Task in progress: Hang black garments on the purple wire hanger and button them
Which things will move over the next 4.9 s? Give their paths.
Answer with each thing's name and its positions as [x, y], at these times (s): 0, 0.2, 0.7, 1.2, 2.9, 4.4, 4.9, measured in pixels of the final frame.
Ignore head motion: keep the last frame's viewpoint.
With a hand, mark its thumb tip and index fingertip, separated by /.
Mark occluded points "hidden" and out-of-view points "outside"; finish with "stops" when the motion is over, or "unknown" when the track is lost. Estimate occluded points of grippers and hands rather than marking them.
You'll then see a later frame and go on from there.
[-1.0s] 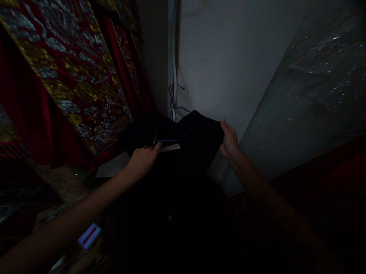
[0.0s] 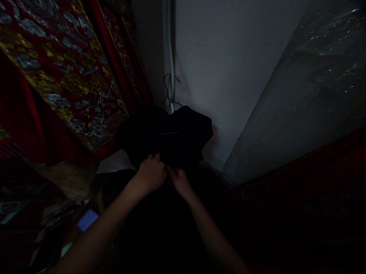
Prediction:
black dress: [167, 189] [169, 191] [169, 192] [171, 193] [167, 199] [167, 195] [174, 184]
left hand: [163, 169]/[162, 173] [168, 170]/[166, 176] [165, 174]/[160, 163] [173, 174]/[172, 176] unknown
right hand: [166, 166]/[169, 180] [168, 168]/[170, 183] [171, 172]/[172, 182] [173, 137]/[175, 145] [177, 157]/[177, 165] [187, 131]/[191, 137] [211, 109]/[210, 116]

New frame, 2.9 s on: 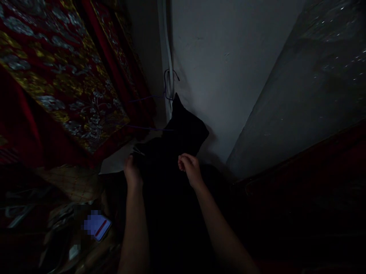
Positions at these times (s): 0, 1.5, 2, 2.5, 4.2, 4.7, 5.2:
black dress: [170, 198] [170, 195] [177, 183] [176, 182] [169, 189] [176, 180] [178, 187]
purple wire hanger: [168, 114] [173, 114] [172, 112] [171, 111] [160, 124] [180, 101] [178, 117]
right hand: [179, 156]/[179, 163] [188, 129]/[193, 135] [213, 104]/[212, 112] unknown

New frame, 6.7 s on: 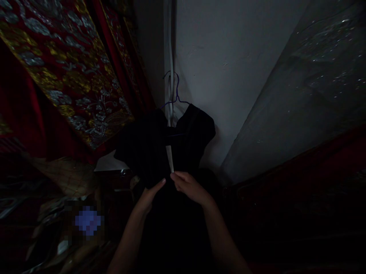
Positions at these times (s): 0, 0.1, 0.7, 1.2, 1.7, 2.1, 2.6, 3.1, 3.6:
black dress: [172, 194] [171, 194] [169, 194] [169, 188] [172, 178] [175, 173] [180, 165] [186, 161] [186, 162]
left hand: [166, 179]/[162, 174] [165, 178]/[159, 172] [165, 177]/[161, 174] [171, 188]/[164, 177] [174, 181]/[172, 183] [187, 180]/[185, 186] [216, 211]/[205, 217] [230, 178]/[214, 194] [231, 175]/[217, 190]
right hand: [171, 172]/[175, 184] [172, 175]/[176, 183] [177, 174]/[176, 185] [176, 179]/[180, 188] [172, 173]/[173, 187] [190, 134]/[190, 148] [189, 95]/[189, 106] [190, 105]/[189, 119] [192, 112]/[191, 125]

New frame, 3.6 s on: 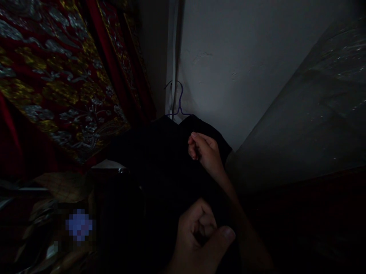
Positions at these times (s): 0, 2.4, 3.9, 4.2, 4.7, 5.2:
black dress: [180, 194] [173, 191] [180, 195] [173, 198] [173, 199] [174, 202]
left hand: [230, 229]/[213, 233] [188, 231]/[187, 217] [177, 219]/[175, 213] [166, 176]/[170, 187] [180, 138]/[179, 140] unknown
right hand: [191, 132]/[190, 144] [192, 137]/[189, 149] [203, 110]/[201, 123] [190, 141]/[187, 150] [182, 145]/[181, 154] [169, 185]/[172, 198]

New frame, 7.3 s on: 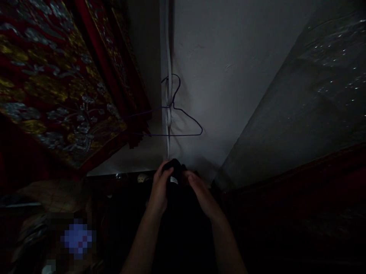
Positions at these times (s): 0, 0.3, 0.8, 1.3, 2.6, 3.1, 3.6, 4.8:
black dress: [182, 221] [182, 222] [180, 210] [171, 207] [192, 193] [185, 192] [202, 190] [167, 189]
left hand: [174, 169]/[175, 165] [180, 167]/[183, 160] [168, 181]/[170, 181] [144, 173]/[139, 182] [138, 123]/[142, 116] [137, 121]/[135, 125] [158, 122]/[168, 121] [157, 161]/[164, 147]
right hand: [186, 176]/[179, 177] [176, 187]/[175, 173] [200, 143]/[200, 148] [187, 135]/[191, 142] unknown

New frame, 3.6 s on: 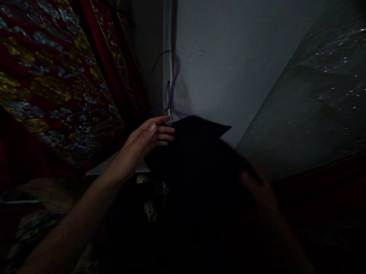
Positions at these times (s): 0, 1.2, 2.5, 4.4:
black dress: [200, 194] [165, 191] [171, 199] [171, 202]
purple wire hanger: [173, 128] [168, 117] [168, 124] [168, 124]
left hand: [157, 124]/[168, 124] [156, 162]/[163, 149] [175, 192]/[170, 199] [132, 163]/[138, 167]
right hand: [233, 167]/[219, 155] [223, 116]/[214, 122] [175, 150]/[174, 159] [176, 172]/[174, 177]

